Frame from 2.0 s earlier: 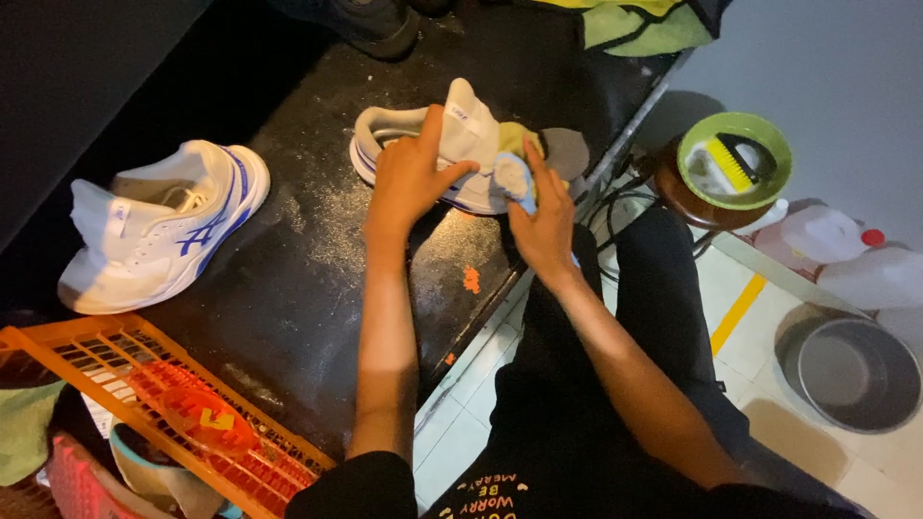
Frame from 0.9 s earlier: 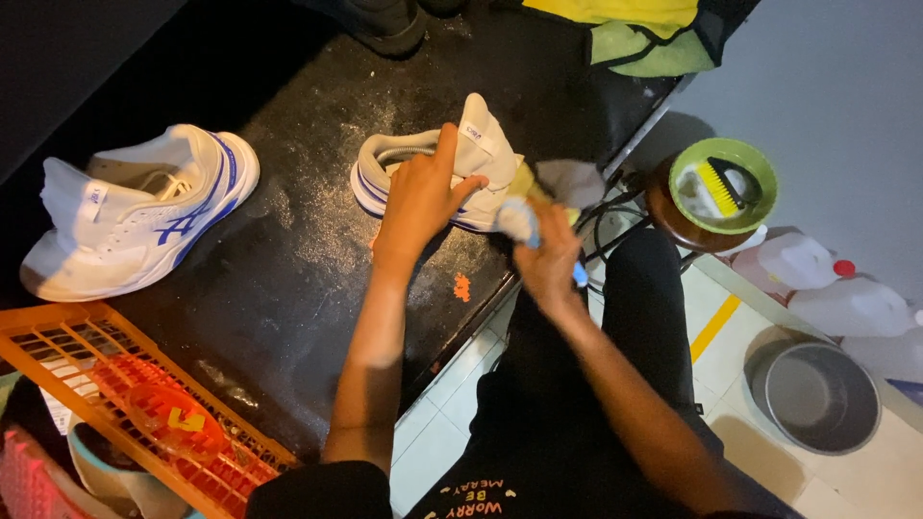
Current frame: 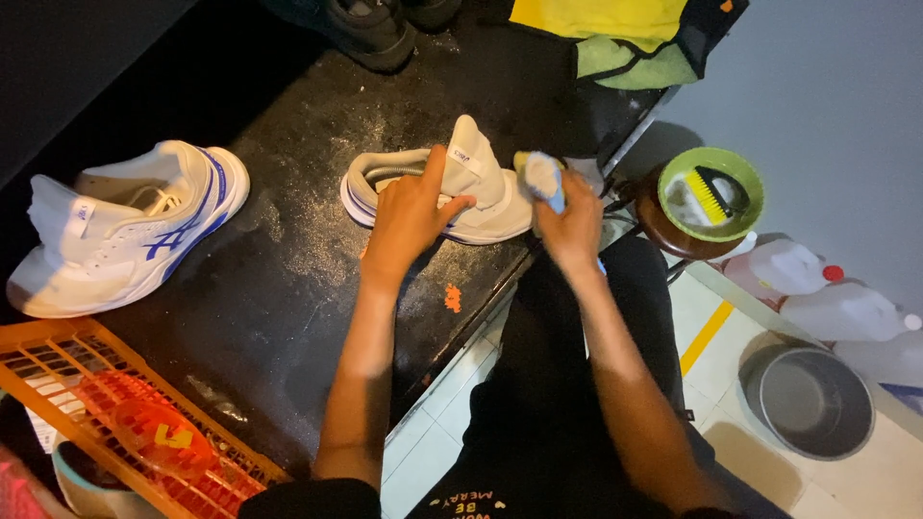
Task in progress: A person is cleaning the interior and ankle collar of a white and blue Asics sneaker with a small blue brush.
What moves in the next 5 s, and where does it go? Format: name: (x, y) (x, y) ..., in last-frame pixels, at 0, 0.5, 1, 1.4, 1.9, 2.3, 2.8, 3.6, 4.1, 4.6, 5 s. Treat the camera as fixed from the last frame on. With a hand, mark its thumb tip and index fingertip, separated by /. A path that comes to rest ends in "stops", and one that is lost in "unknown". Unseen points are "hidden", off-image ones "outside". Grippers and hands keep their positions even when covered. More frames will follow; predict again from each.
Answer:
white and blue Asics sneaker: (444, 195) (449, 196) (452, 207) (444, 201) (443, 193) (451, 166) (443, 149) (440, 149) (439, 149) (434, 152) (438, 138)
small blue brush: (562, 213) (580, 220) (600, 129) (602, 167) (568, 259) (544, 278) (524, 258) (510, 262) (508, 266) (512, 296) (540, 258)
crumpled green and grey cloth: (560, 176) (542, 201) (577, 126) (564, 135) (546, 105) stops
left hand: (470, 203)/(439, 150) (470, 208)/(444, 156) (480, 203)/(441, 164) (461, 202)/(423, 171) (443, 167)/(432, 162) (472, 145)/(449, 128) (466, 133)/(447, 99) (469, 125)/(447, 112) (466, 121)/(443, 110) (465, 119)/(442, 107) (472, 97)/(434, 96)
right hand: (542, 197)/(547, 173) (562, 210)/(566, 189) (565, 107)/(585, 78) (581, 157)/(598, 118) (557, 221)/(554, 186) (524, 239)/(518, 205) (512, 204)/(510, 170) (500, 217)/(502, 182) (493, 216)/(499, 178) (493, 248)/(501, 213) (524, 199)/(541, 162)

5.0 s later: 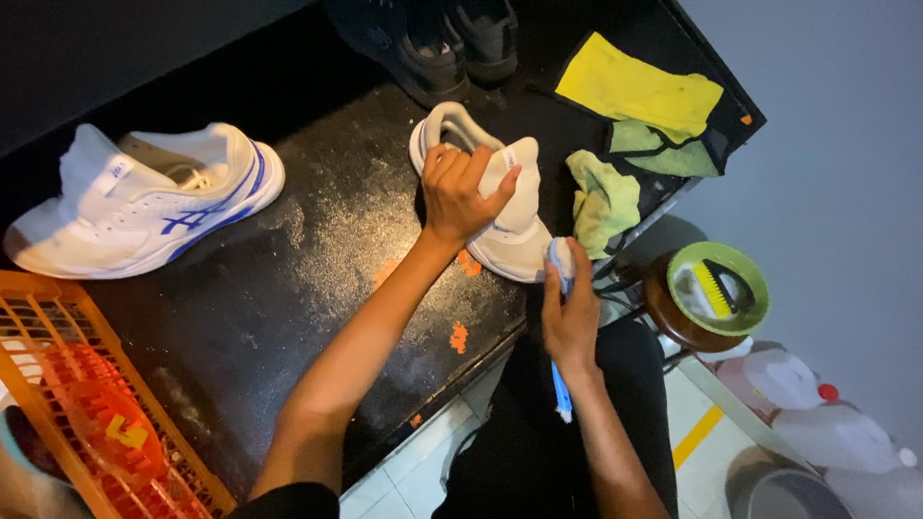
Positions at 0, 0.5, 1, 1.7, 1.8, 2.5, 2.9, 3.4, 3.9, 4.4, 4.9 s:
small blue brush: (560, 326) (569, 311) (541, 322) (562, 304) (541, 314) (548, 316) (566, 308) (531, 315) (565, 312) (550, 318) (581, 315)
left hand: (523, 171)/(488, 163) (520, 189)/(490, 158) (525, 185)/(493, 163) (539, 167)/(499, 162) (528, 166)/(490, 155) stops
right hand: (552, 268)/(573, 238) (574, 249)/(585, 225) (526, 270)/(542, 241) (552, 250)/(570, 226) (527, 260)/(544, 234) (523, 255)/(541, 232) (553, 244)/(573, 228) (522, 251)/(538, 234) (564, 247)/(583, 233) (534, 248)/(551, 231) (573, 241)/(588, 232)

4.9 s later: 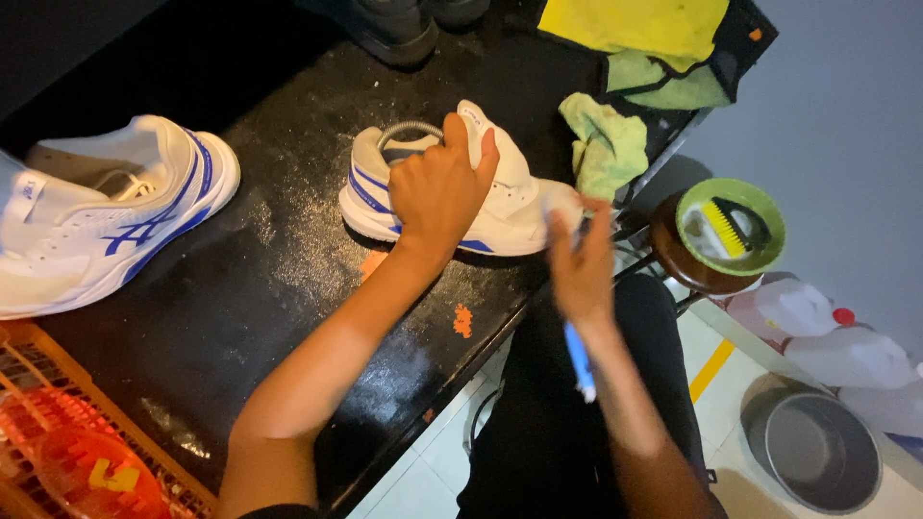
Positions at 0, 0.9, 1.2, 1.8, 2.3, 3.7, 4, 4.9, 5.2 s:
white and blue Asics sneaker: (461, 190) (467, 190) (470, 190) (462, 190) (460, 192) (468, 194) (473, 193) (492, 200) (491, 202)
small blue brush: (574, 297) (547, 312) (571, 288) (585, 279) (551, 303) (582, 307) (562, 316) (590, 313) (584, 305)
left hand: (491, 136)/(451, 134) (497, 133)/(460, 147) (500, 133)/(460, 147) (497, 136)/(459, 148) (494, 140)/(458, 150) (500, 147)/(463, 155) (503, 148)/(466, 156) (517, 154)/(477, 158) (511, 150)/(474, 155)
right hand: (558, 215)/(575, 202) (524, 242)/(537, 222) (565, 242)/(575, 236) (574, 228)/(573, 264) (535, 265)/(519, 255) (564, 259)/(561, 289) (545, 261)/(539, 294) (570, 249)/(563, 286) (574, 241)/(565, 281)

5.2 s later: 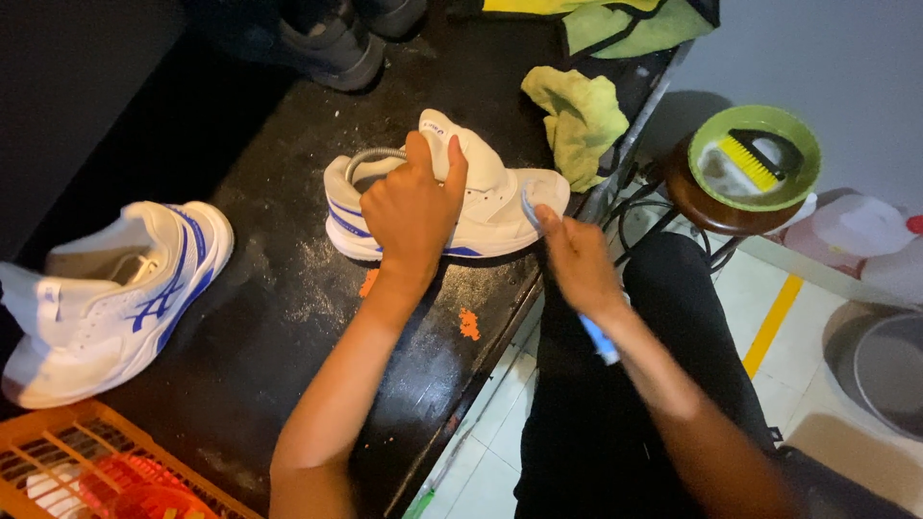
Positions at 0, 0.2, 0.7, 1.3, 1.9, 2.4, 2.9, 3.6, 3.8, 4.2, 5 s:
white and blue Asics sneaker: (447, 199) (446, 201) (443, 204) (443, 204) (438, 204) (433, 205) (427, 210) (416, 213) (413, 212) (415, 220) (414, 211)
small blue brush: (571, 277) (542, 295) (539, 282) (553, 274) (548, 307) (575, 276) (627, 149) (520, 278) (530, 284) (537, 305) (533, 311)
crumpled green and grey cloth: (577, 121) (577, 121) (577, 121) (577, 121) (577, 121) (577, 121) (568, 125) (508, 211) (513, 218) (511, 247) (527, 257)
left hand: (452, 144)/(419, 158) (453, 146)/(420, 161) (449, 146)/(416, 168) (450, 149)/(417, 171) (452, 151)/(416, 170) (459, 153)/(420, 174) (445, 195)/(406, 195) (435, 195)/(400, 194) (433, 196)/(398, 193) (442, 203)/(406, 199) (447, 208)/(411, 204)
right hand: (547, 215)/(548, 257) (514, 242)/(510, 281) (537, 218)/(523, 266) (548, 217)/(541, 263) (521, 257)/(524, 291) (550, 227)/(553, 259) (583, 149)/(622, 104) (485, 283)/(480, 248) (496, 292)/(487, 255) (503, 321)/(500, 287) (502, 321)/(483, 293)

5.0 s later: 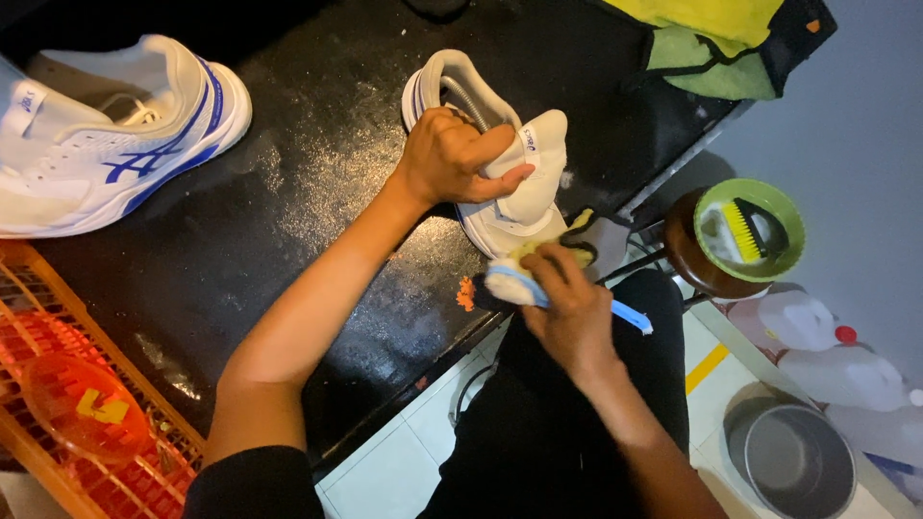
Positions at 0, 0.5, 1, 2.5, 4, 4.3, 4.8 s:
small blue brush: (565, 298) (658, 187) (636, 135) (562, 295) (549, 337) (536, 334) (551, 312)
crumpled green and grey cloth: (580, 245) (609, 227) (619, 129) (635, 122) stops
left hand: (529, 171)/(493, 153) (529, 167)/(487, 154) (497, 145)/(473, 105) (537, 133)/(520, 116) (517, 139)/(499, 138) (519, 142)/(500, 139) (531, 137)/(510, 132)
right hand: (528, 300)/(524, 266) (632, 192)/(651, 162) (611, 125)/(637, 90) (534, 263)/(548, 298) (522, 302)/(534, 337) (510, 301)/(527, 334) (525, 270)/(539, 311)

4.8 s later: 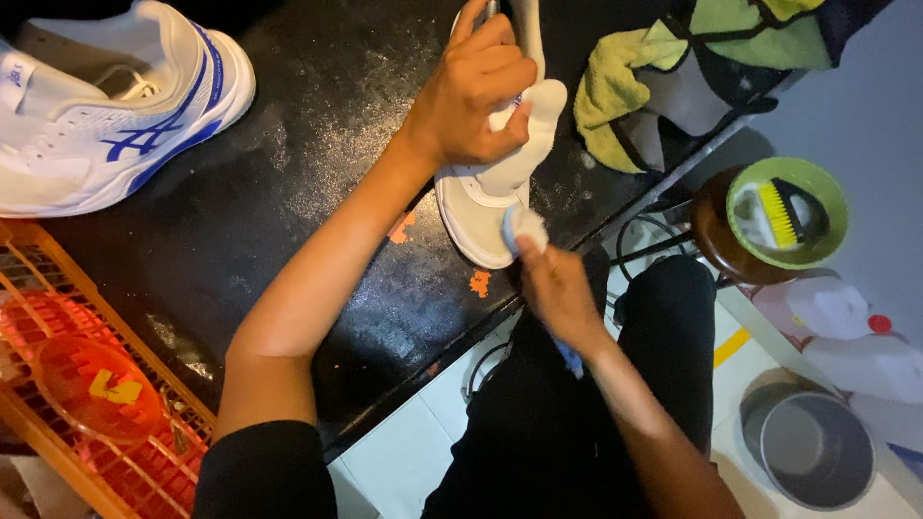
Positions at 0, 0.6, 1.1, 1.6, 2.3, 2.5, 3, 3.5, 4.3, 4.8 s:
white and blue Asics sneaker: (496, 130) (529, 111) (543, 108) (559, 101) (544, 111) (542, 120) (526, 108) (517, 112) (509, 118) (514, 130)
small blue brush: (548, 288) (772, 330) (794, 252) (781, 223) (802, 259) (805, 277) (859, 241) (664, 259) (546, 302) (569, 283)
left hand: (530, 101)/(508, 96) (558, 78)/(548, 63) (571, 71)/(550, 61) (579, 68)/(555, 57) (571, 76)/(551, 64) (572, 88)/(547, 82) (574, 68)/(554, 57) (564, 74)/(543, 62) (562, 81)/(525, 84) (574, 106)/(566, 66)
right hand: (523, 245)/(536, 287) (754, 339)/(759, 337) (796, 262)/(794, 252) (784, 246)/(789, 237) (831, 235)/(823, 228) (828, 247)/(821, 250) (857, 218)/(881, 214) (662, 232)/(689, 191) (534, 284)/(540, 243) (563, 235)/(565, 199)

